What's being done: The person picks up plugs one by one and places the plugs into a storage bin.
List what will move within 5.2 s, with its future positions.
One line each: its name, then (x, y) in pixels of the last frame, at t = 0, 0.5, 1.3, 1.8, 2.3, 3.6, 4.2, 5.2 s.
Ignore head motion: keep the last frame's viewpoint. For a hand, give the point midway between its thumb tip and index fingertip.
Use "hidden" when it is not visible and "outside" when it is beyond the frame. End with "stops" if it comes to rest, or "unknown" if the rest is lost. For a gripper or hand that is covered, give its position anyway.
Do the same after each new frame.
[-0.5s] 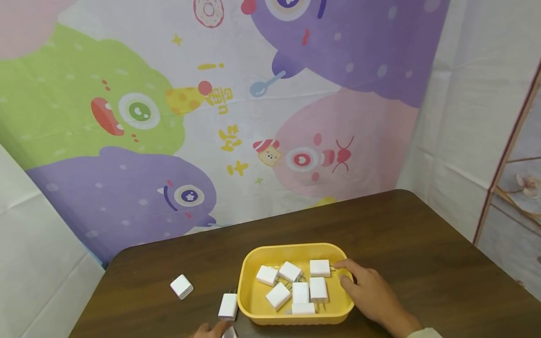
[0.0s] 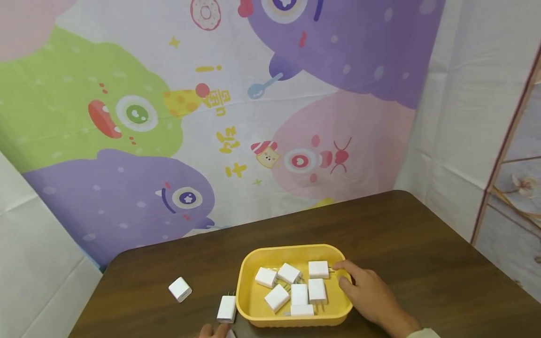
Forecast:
white plug: hidden hidden hidden hidden hidden (231, 303) (238, 298) (260, 288)

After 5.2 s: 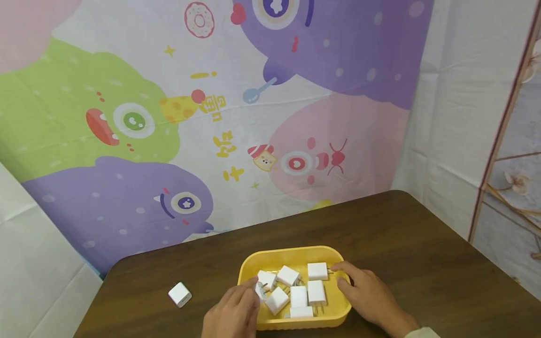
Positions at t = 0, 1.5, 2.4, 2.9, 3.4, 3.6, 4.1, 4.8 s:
left hand: (250, 302) (257, 290) (258, 288) (258, 290) (258, 288) (258, 286) (264, 279) (252, 274)

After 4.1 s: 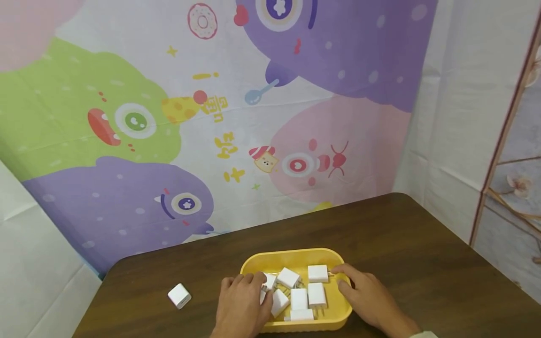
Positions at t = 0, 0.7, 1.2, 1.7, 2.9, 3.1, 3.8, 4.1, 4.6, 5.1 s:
left hand: (265, 281) (252, 275) (229, 277) (199, 282) (183, 294) (183, 294) (185, 288) (186, 285) (189, 286) (193, 286)

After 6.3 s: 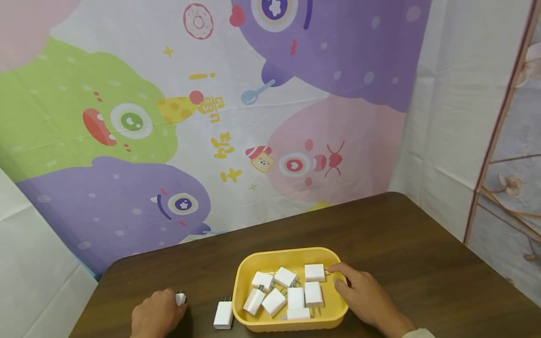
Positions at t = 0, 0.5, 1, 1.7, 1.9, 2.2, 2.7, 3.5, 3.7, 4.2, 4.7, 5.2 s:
white plug: (180, 299) (180, 299) (182, 295) (189, 290) (191, 288) (194, 287) (202, 284) (208, 280) (212, 278) (222, 278) (233, 277) (252, 277)
left hand: (181, 299) (179, 299) (182, 289) (191, 283) (194, 283) (198, 281) (206, 276) (213, 271) (216, 269) (226, 269) (235, 269) (255, 269)

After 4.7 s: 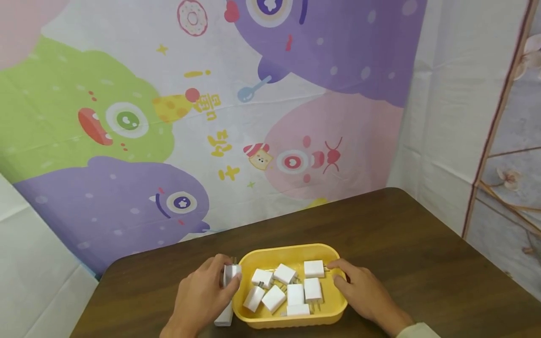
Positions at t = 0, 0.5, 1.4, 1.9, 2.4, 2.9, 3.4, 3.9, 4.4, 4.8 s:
white plug: (232, 274) (252, 274) (274, 279) (270, 273) (273, 269) (275, 269) (277, 272) stops
left hand: (234, 266) (254, 266) (274, 271) (272, 266) (273, 262) (274, 260) (270, 256) (256, 256) (237, 261) (225, 268)

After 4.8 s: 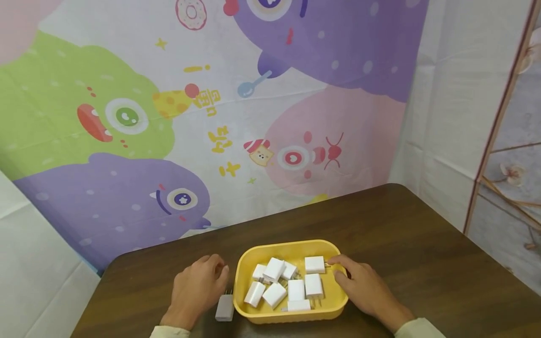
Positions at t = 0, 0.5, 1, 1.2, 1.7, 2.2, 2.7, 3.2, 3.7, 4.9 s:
white plug: (225, 308) (225, 308) (225, 308) (225, 308) (226, 308) (224, 307) (223, 308) (221, 308) (219, 307) (221, 296)
left hand: (225, 264) (214, 276) (217, 288) (220, 290) (227, 293) (230, 298) (228, 299) (225, 299) (224, 296) (225, 284)

